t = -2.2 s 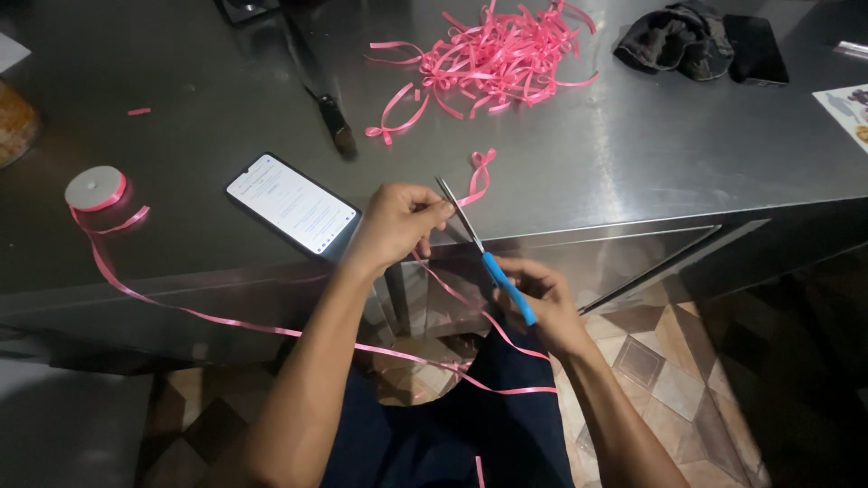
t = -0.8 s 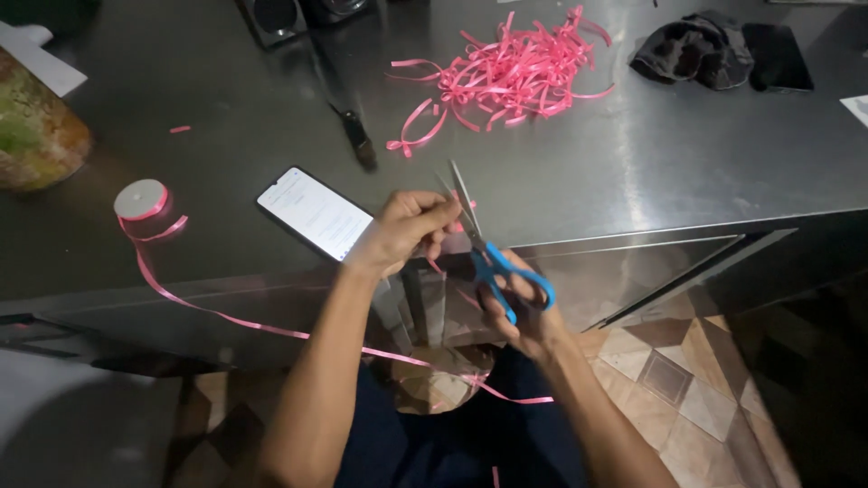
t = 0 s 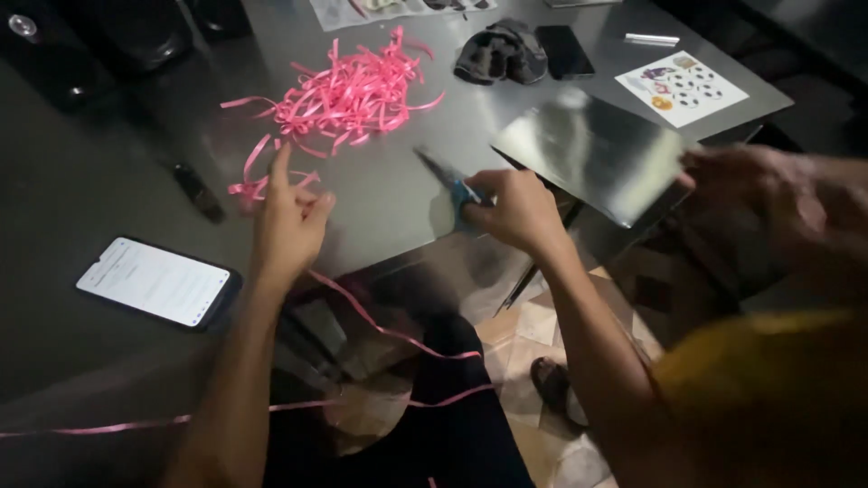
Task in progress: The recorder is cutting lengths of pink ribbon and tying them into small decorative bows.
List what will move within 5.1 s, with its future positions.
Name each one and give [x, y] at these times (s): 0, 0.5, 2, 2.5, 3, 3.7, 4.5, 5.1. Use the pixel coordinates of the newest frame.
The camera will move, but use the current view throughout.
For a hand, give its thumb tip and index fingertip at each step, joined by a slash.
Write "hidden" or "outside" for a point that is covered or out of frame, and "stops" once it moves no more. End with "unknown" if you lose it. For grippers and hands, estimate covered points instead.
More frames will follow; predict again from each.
blue-handled scissors: [457, 190] [462, 161] [484, 174] stops
long pink ribbon strand: [366, 320] [366, 320] [450, 389] [407, 378] [418, 398] [397, 359] [413, 374] [401, 360]
short pink ribbon offcut: hidden [337, 218] [368, 234] stops
left hand: [326, 195]/[286, 141] [314, 202]/[280, 158] unknown
right hand: [468, 207]/[465, 178] [464, 193]/[462, 174] [561, 373]/[557, 344] [459, 401]/[464, 402] [458, 409]/[455, 407] [462, 345]/[467, 352] [453, 347]/[457, 355] [455, 352]/[461, 358]

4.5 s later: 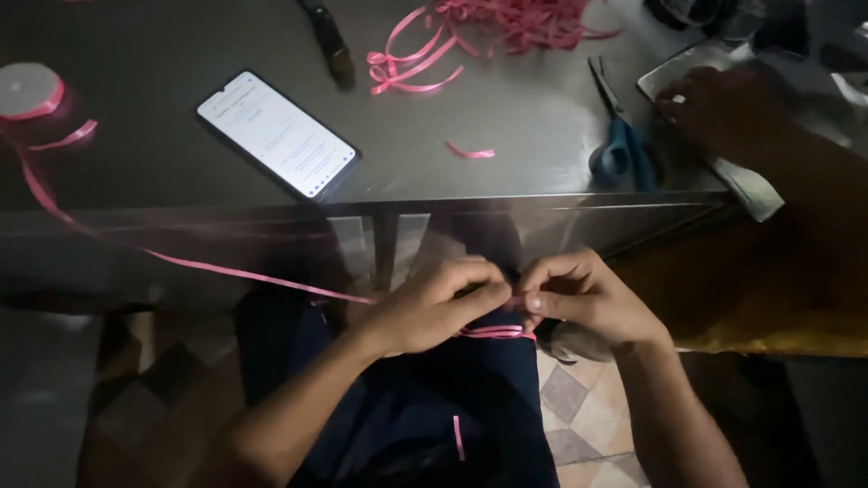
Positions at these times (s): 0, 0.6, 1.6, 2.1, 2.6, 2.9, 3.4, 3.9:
long pink ribbon strand: [495, 314] [485, 296] [457, 300] [469, 311] [469, 318] [470, 308] [455, 312] [447, 336]
left hand: [500, 297]/[503, 286] [463, 287]/[462, 302] [422, 296]/[446, 291] [456, 303]/[453, 288] [460, 312]/[459, 308] [462, 317]/[466, 309] [451, 306]/[449, 288] [436, 332]/[432, 312]
right hand: [528, 298]/[528, 308] [529, 304]/[531, 312] [533, 283]/[505, 295] [487, 298]/[497, 289] [476, 309]/[472, 296] [477, 299]/[476, 296] [469, 308]/[468, 300] [463, 329]/[460, 321]

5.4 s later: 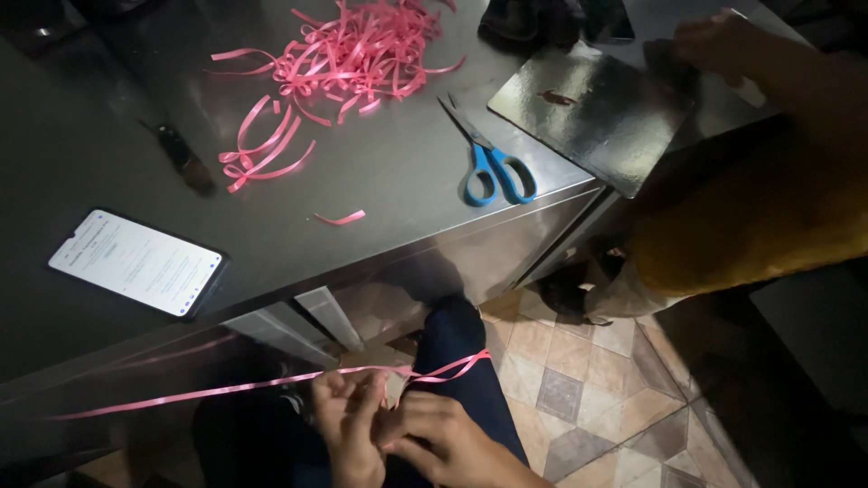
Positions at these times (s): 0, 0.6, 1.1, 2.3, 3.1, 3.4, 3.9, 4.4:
long pink ribbon strand: [400, 373] [409, 364] [394, 372] [315, 399] [326, 395] [316, 398] stops
small pink ribbon bow: hidden hidden hidden [421, 348] [440, 328] [427, 336] [404, 342] [417, 346]
left hand: [377, 382]/[352, 378] [381, 368]/[367, 321] [413, 374]/[416, 367] [403, 363]/[410, 357] [403, 387]/[408, 388] [397, 388]/[395, 371] [398, 359]/[403, 352] [403, 362]/[407, 350]
right hand: [388, 448]/[388, 442] [445, 428]/[426, 416] [461, 434]/[427, 412] [432, 351]/[425, 338] [447, 330]/[443, 322] [439, 336]/[436, 329] [424, 352]/[415, 351] [427, 352]/[423, 334]

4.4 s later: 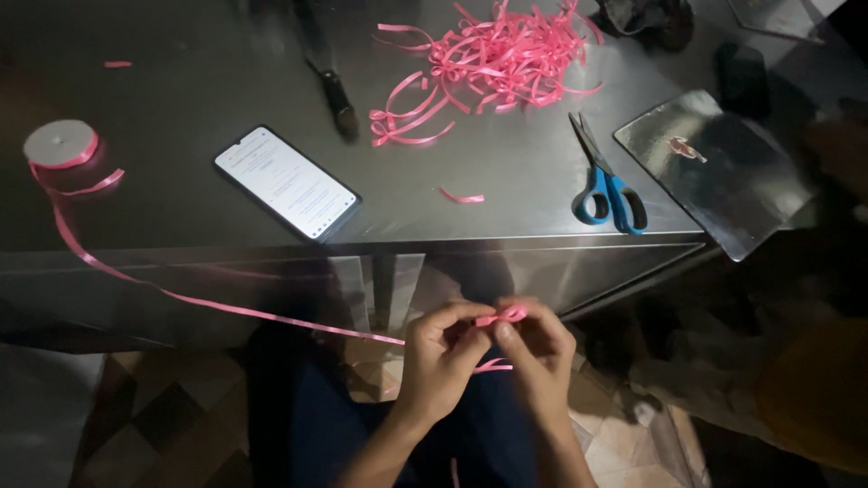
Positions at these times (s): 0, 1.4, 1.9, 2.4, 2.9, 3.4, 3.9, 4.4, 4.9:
long pink ribbon strand: [399, 340] [396, 337] [390, 338] [405, 337] [396, 335] [380, 339] [360, 325] [465, 326] [484, 306]
small pink ribbon bow: [500, 317] [505, 317] [496, 338] [512, 314] [522, 309] [523, 291] [517, 237] [483, 209] [500, 213]
left hand: [489, 325]/[494, 316] [491, 314]/[496, 307] [490, 327]/[495, 300] [499, 326]/[505, 331] [495, 332]/[496, 329] [475, 329]/[480, 333] [475, 271]/[475, 276] [455, 238]/[449, 233] [470, 227]/[463, 224]
right hand: [503, 327]/[505, 310] [521, 326]/[521, 312] [511, 338]/[509, 317] [516, 314]/[518, 305] [544, 296]/[547, 288] [559, 268]/[565, 261] [553, 220]/[555, 207] [601, 216]/[613, 191] [572, 235]/[592, 199]

